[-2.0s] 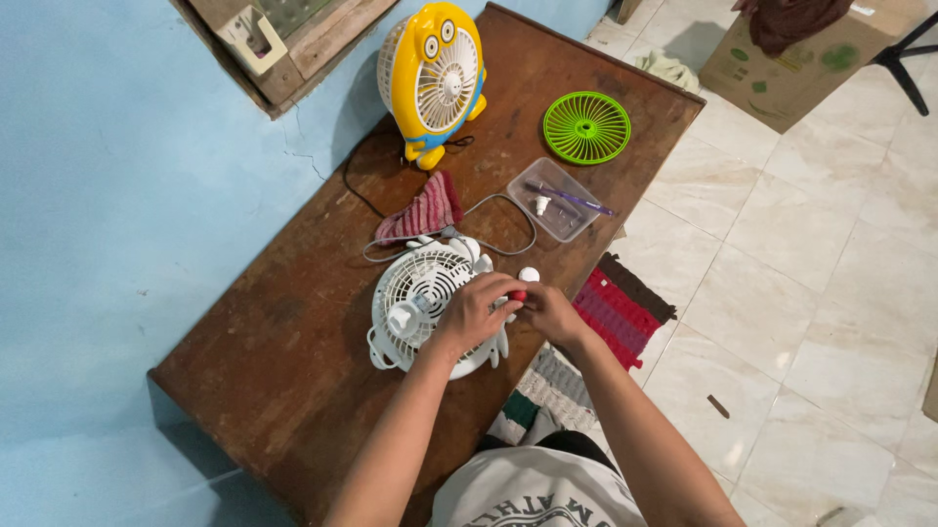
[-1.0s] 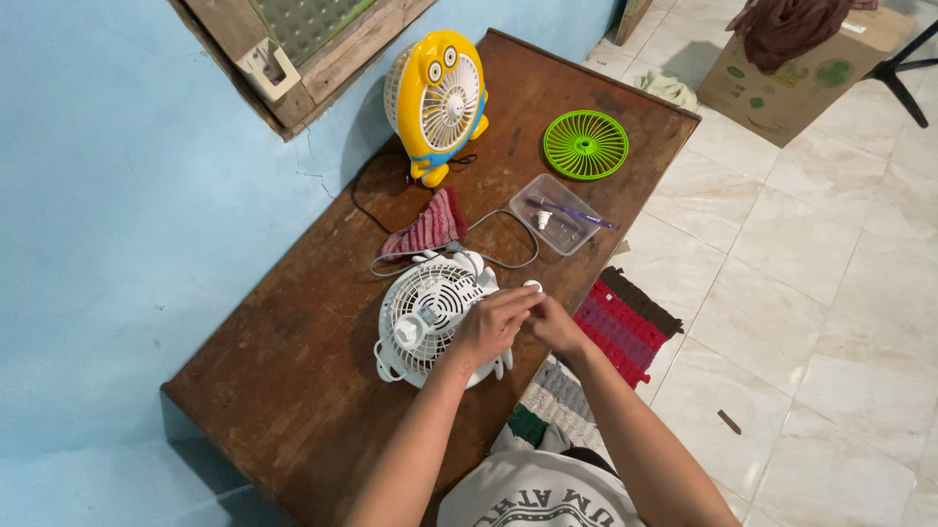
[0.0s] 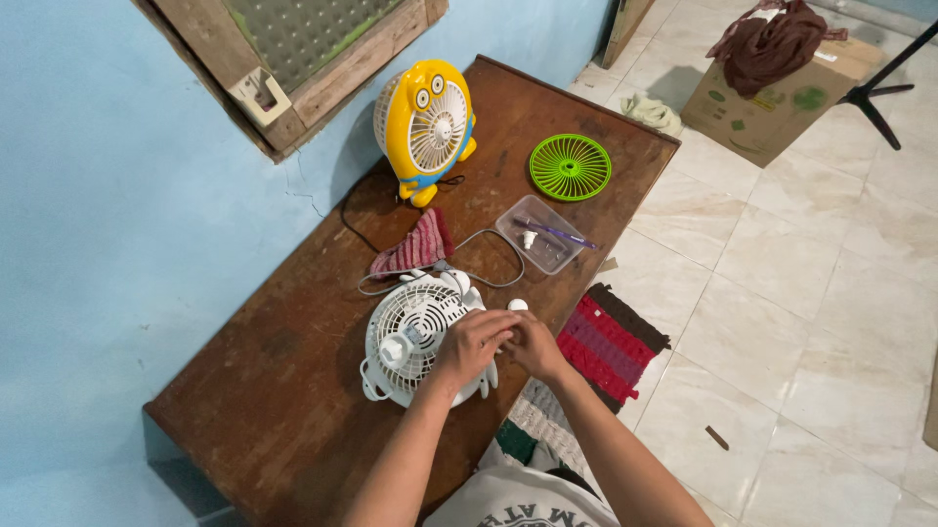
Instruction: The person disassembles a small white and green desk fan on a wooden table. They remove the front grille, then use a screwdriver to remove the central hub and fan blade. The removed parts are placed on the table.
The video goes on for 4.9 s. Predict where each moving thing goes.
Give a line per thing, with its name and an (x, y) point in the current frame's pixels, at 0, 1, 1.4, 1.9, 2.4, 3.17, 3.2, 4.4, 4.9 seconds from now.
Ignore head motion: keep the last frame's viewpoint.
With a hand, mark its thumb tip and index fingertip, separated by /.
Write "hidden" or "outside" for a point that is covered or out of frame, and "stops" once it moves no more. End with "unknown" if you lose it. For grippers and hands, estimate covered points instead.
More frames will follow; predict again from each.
red-handled screwdriver: hidden (515, 324) (513, 323) (510, 322) (507, 320) (492, 312) (491, 312) (511, 324) (510, 332)
left hand: (513, 334)/(518, 314) (510, 324)/(514, 303) (517, 320)/(512, 308) (516, 330)/(518, 313) (511, 324)/(512, 304) (485, 319)/(491, 299) (485, 319)/(491, 299) (513, 329)/(516, 316) (514, 327)/(513, 315)

